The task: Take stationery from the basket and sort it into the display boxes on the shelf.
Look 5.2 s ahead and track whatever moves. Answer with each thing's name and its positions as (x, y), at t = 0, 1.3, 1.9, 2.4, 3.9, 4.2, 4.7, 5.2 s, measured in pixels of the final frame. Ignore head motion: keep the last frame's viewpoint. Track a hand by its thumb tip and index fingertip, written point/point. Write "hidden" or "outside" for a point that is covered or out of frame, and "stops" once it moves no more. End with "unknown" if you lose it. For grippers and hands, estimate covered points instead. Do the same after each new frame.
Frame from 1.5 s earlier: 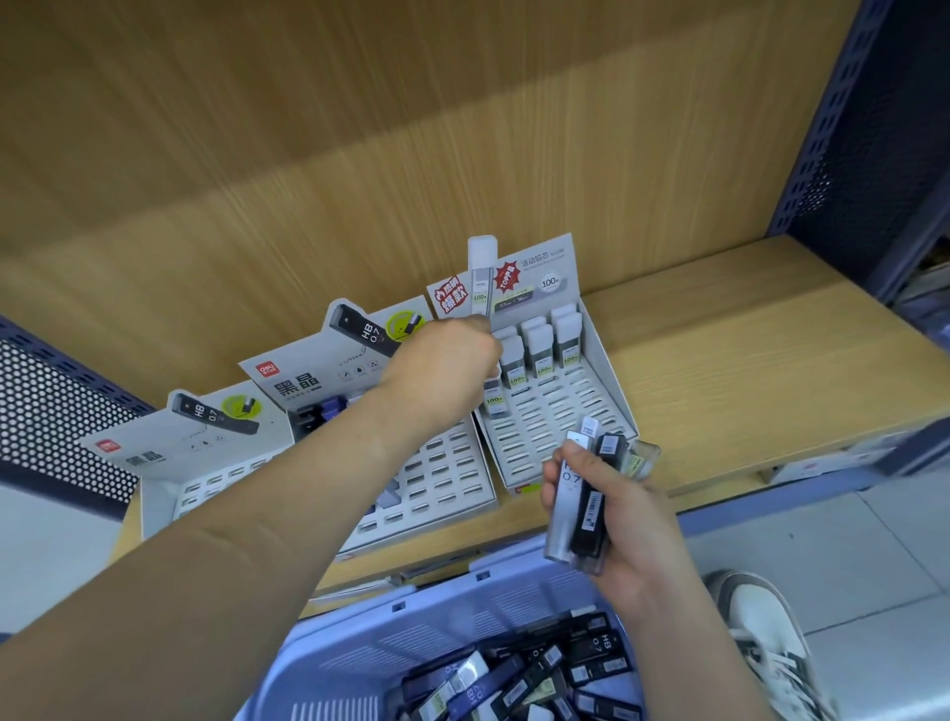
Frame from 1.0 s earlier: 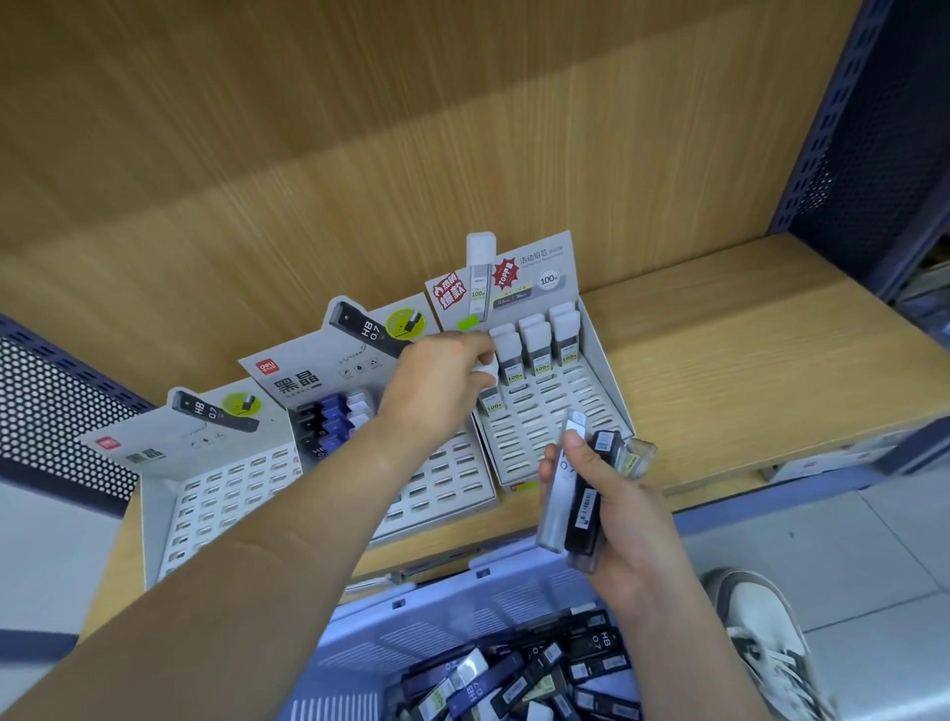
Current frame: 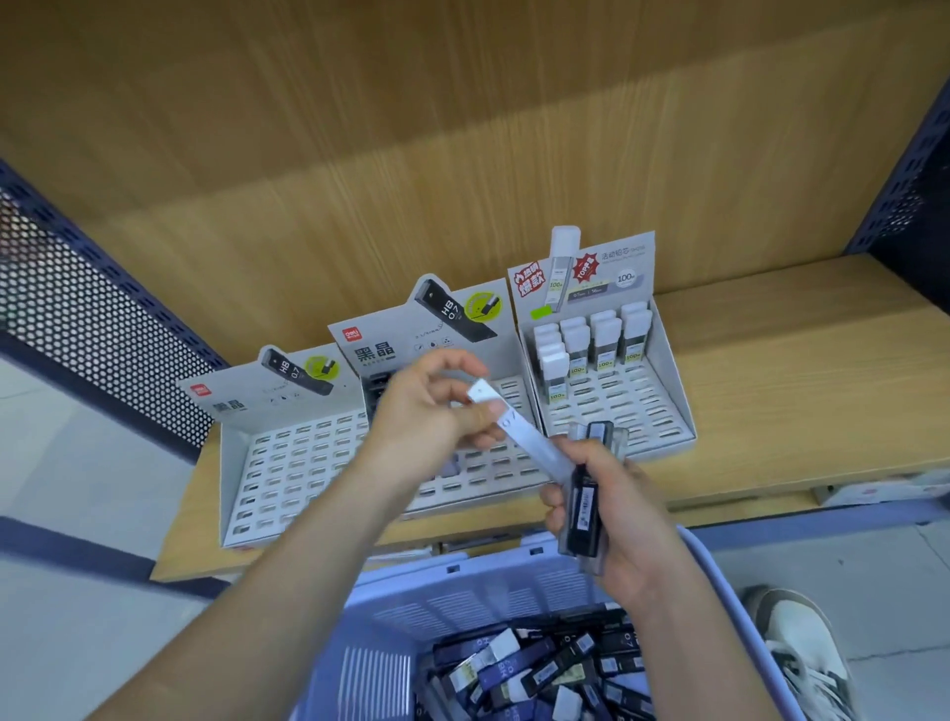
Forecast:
silver HB lead case: (522, 433) (440, 468) (442, 473) stops
blue lead case: hidden (542, 477) (487, 457) (470, 454) (341, 407) (342, 421) (341, 424) (326, 426)
silver HB lead case: hidden hidden (504, 504) (514, 505) (483, 480) (477, 484) (440, 492) (414, 494)
black HB lead case: (586, 498) (554, 501) (530, 511) (539, 508) (507, 507) (502, 507) (465, 517) (449, 530)
clear lead case with white cap: (615, 450) (590, 469) (551, 455) (561, 456) (528, 459) (520, 458) (489, 468) (469, 475)
left hand: (499, 411)/(490, 380) (433, 462)/(439, 462) (489, 417)/(502, 412) (452, 450)/(458, 421) (334, 402)/(343, 398) (330, 409)/(348, 408) (327, 407)/(331, 422) (426, 514)/(407, 466)
right hand: (549, 441)/(541, 452) (520, 454)/(516, 444) (480, 469)/(468, 452) (489, 466)/(483, 450) (469, 455)/(459, 458) (457, 459)/(452, 460) (421, 467)/(421, 469) (394, 466)/(405, 481)

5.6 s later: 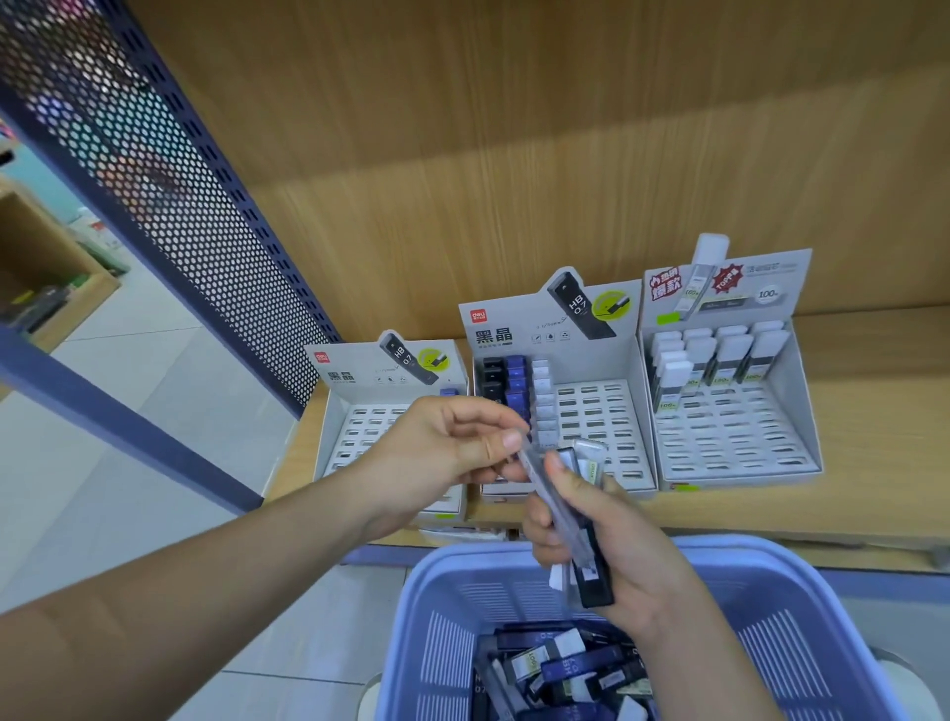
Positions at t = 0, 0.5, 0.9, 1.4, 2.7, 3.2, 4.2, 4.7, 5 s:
silver HB lead case: (555, 502) (521, 445) (530, 358) (563, 372) hidden (576, 373) (576, 373) hidden hidden
black HB lead case: (589, 547) (626, 529) (641, 472) (647, 475) (646, 467) (597, 451) (603, 352) (618, 365) (621, 367)
silver HB lead case: hidden hidden (643, 501) (652, 509) hidden hidden (684, 478) (695, 482) (694, 473)
clear lead case with white cap: (589, 467) (647, 469) (673, 495) (686, 501) (673, 496) (642, 502) (700, 513) (705, 520) (711, 512)
left hand: (523, 441)/(529, 436) (480, 403)/(493, 402) (512, 324)/(514, 319) (565, 350)/(566, 347) (594, 380)/(621, 375) (565, 405)/(567, 393) (600, 331)/(604, 320) (604, 340)/(607, 350) (600, 346)/(604, 360)
right hand: (537, 449)/(500, 475) (593, 431)/(585, 482) (642, 449)/(626, 435) (650, 459)/(630, 445) (640, 443)/(621, 437) (603, 433)/(579, 453) (692, 440)/(648, 440) (692, 450)/(654, 441) (693, 442)/(655, 437)

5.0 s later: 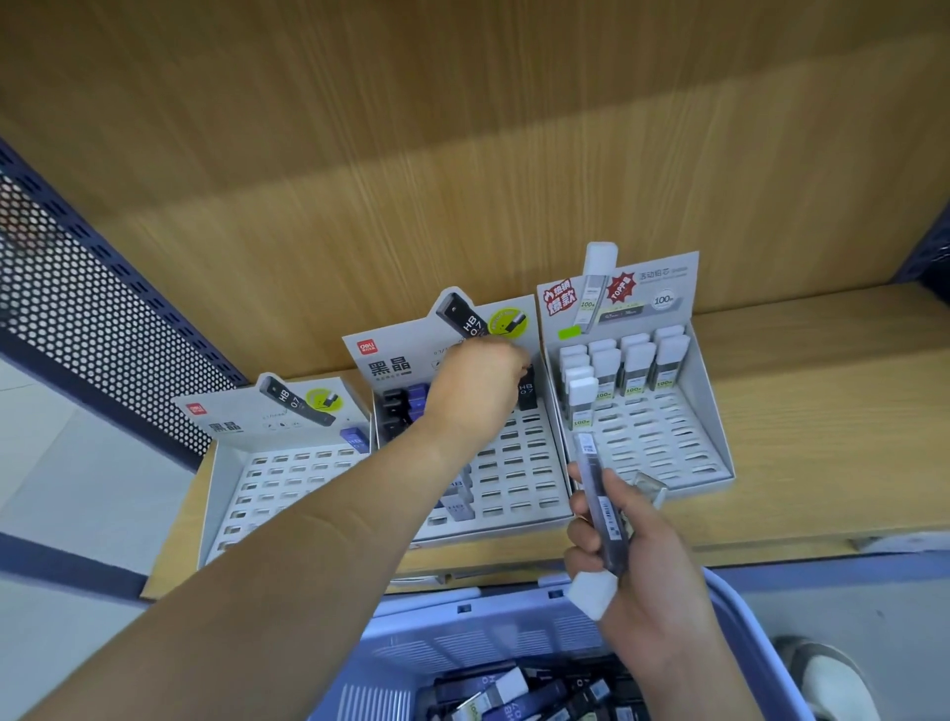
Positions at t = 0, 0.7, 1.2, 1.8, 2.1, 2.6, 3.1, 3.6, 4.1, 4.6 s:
silver HB lead case: (600, 502) (553, 471) (459, 381) (475, 408) stops
clear lead case with white cap: (616, 547) (594, 548) (564, 524) (577, 496) (565, 485) (558, 485) (564, 485) (541, 505) (547, 441) (618, 369)
left hand: (504, 367)/(510, 381) (528, 404)/(528, 404) (438, 348)/(435, 345) (470, 383)/(475, 375) (469, 376)/(474, 368) (459, 382)/(474, 371) (442, 390)/(454, 394) (529, 448)/(557, 424) (525, 386)/(511, 387) (625, 342)/(609, 343)
right hand: (593, 470)/(557, 466) (568, 454)/(531, 468) (544, 491)/(531, 473) (567, 482)/(559, 470) (566, 486)/(559, 474) (563, 487)/(556, 473) (560, 481)/(559, 475) (532, 458)/(501, 458) (584, 472)/(566, 470) (661, 473)/(645, 433)

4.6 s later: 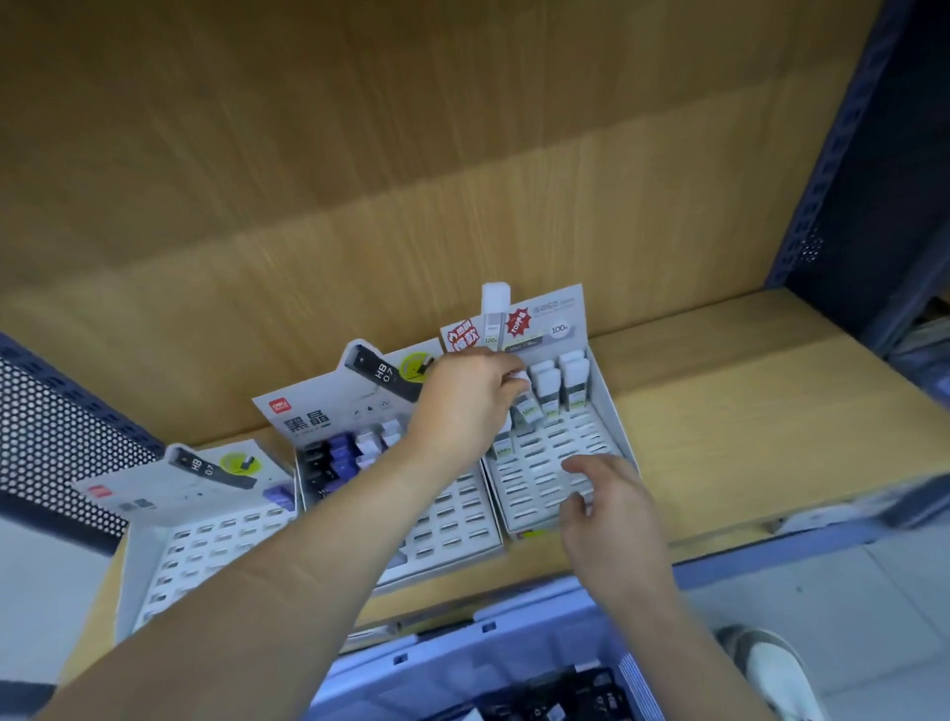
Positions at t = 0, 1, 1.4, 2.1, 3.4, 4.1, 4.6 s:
clear lead case with white cap: hidden hidden hidden hidden hidden outside (375, 709)
left hand: (526, 373)/(514, 375) (521, 385)/(531, 382) (463, 471)/(492, 465) outside outside outside outside
right hand: (575, 491)/(559, 455) (553, 507)/(561, 455) (570, 498)/(556, 481) outside/(507, 701) outside outside outside

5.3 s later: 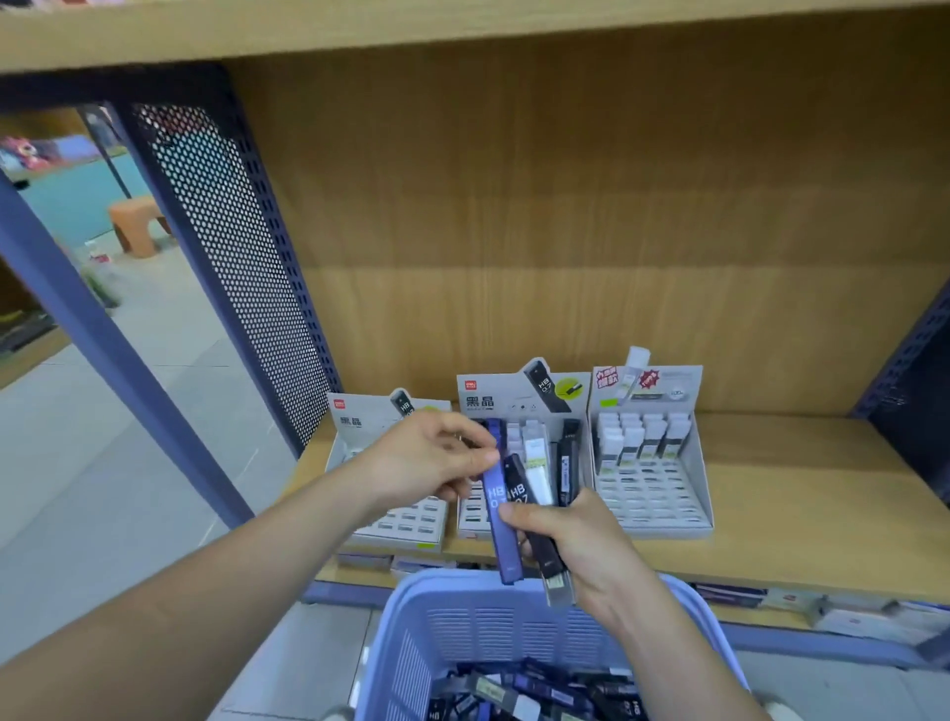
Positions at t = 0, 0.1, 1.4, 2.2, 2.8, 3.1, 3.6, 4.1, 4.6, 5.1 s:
blue lead case: (500, 513) (489, 513) (492, 492) (496, 501) stops
black HB lead case: (531, 516) (517, 513) (591, 488) (575, 487) (557, 485) (547, 478) (561, 422) (572, 440) (572, 444) (580, 432)
clear lead case with white cap: (552, 565) (538, 553) (588, 522) (580, 518) (577, 525) (578, 535) (608, 484) (631, 508) stops
clear lead case with white cap: (539, 473) (521, 468) (620, 477) (603, 476) (587, 464) (583, 469) (645, 474) (664, 500) (668, 495) (644, 479)
black HB lead case: (563, 468) (545, 465) (622, 497) (613, 502) (606, 481) (599, 478) (647, 486) (671, 508) (678, 505) (660, 484)
black HB lead case: (570, 471) (552, 468) (631, 496) (624, 499) (614, 481) (606, 479) (661, 487) (685, 508) (689, 503) (671, 491)
left hand: (499, 452)/(493, 455) (486, 462)/(484, 460) (486, 468)/(489, 460) (498, 478)/(502, 478) (527, 439)/(530, 444) (534, 446)/(539, 445) (556, 408)/(556, 398) (570, 422)/(572, 418) (568, 418)/(567, 424) (622, 473)/(626, 463)
right hand: (493, 507)/(508, 499) (486, 504)/(499, 501) (581, 474)/(575, 479) (572, 474)/(558, 476) (556, 473)/(542, 480) (562, 463)/(544, 491) (620, 458)/(608, 458) (636, 477)/(627, 478) (636, 475)/(628, 479) (626, 464)/(599, 476)

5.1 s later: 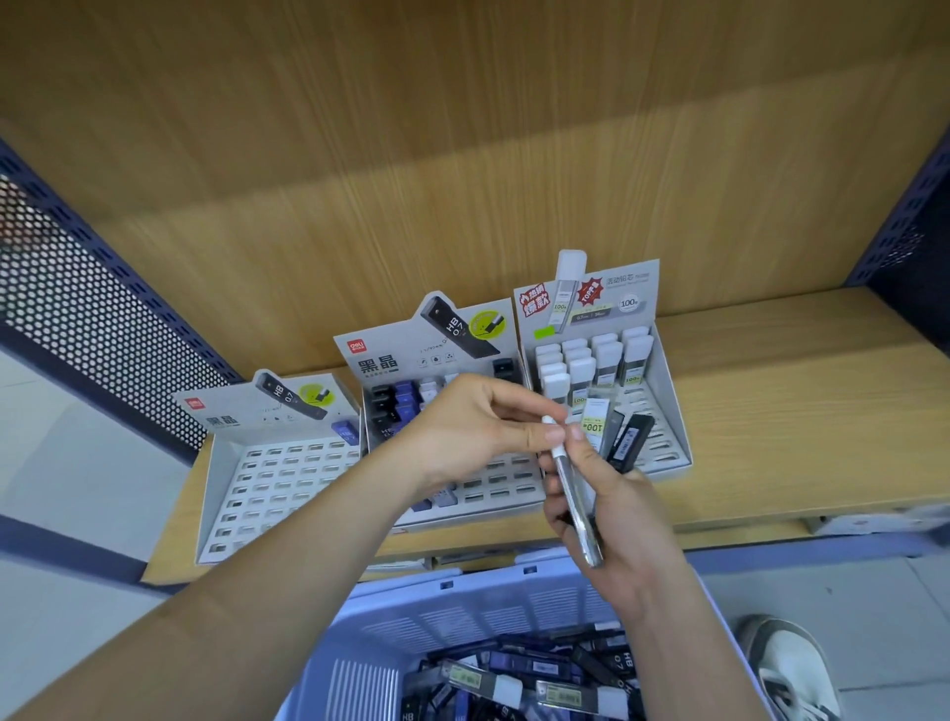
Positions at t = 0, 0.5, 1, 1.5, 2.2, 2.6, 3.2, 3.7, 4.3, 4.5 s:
clear lead case with white cap: (573, 492) (550, 426) (583, 366) (595, 387) stops
clear lead case with white cap: (592, 436) (603, 447) (672, 461) (660, 459) (649, 457) (645, 447) (622, 422) (587, 432) (561, 400) (561, 409)
black HB lead case: (613, 440) (626, 434) (694, 459) (688, 459) (677, 468) (679, 463) (681, 444) (653, 434) (666, 482) (665, 474)
black HB lead case: (629, 446) (635, 436) (714, 454) (708, 458) (701, 463) (706, 460) (705, 446) (675, 437) (693, 474) (694, 474)
left hand: (559, 436)/(565, 419) (526, 381)/(529, 373) (572, 338)/(574, 331) (607, 365)/(604, 360) (584, 372)/(577, 377) (592, 360)/(591, 363) (610, 443)/(584, 440) (574, 387)/(570, 374) (553, 388)/(558, 377) (557, 394)/(562, 378)
right hand: (562, 423)/(536, 438) (571, 432)/(553, 430) (658, 446)/(643, 432) (653, 438)/(636, 432) (641, 440)/(627, 443) (640, 433)/(630, 442) (629, 428)/(632, 425) (613, 419)/(605, 426) (670, 453)/(649, 437) (671, 445)/(644, 436)

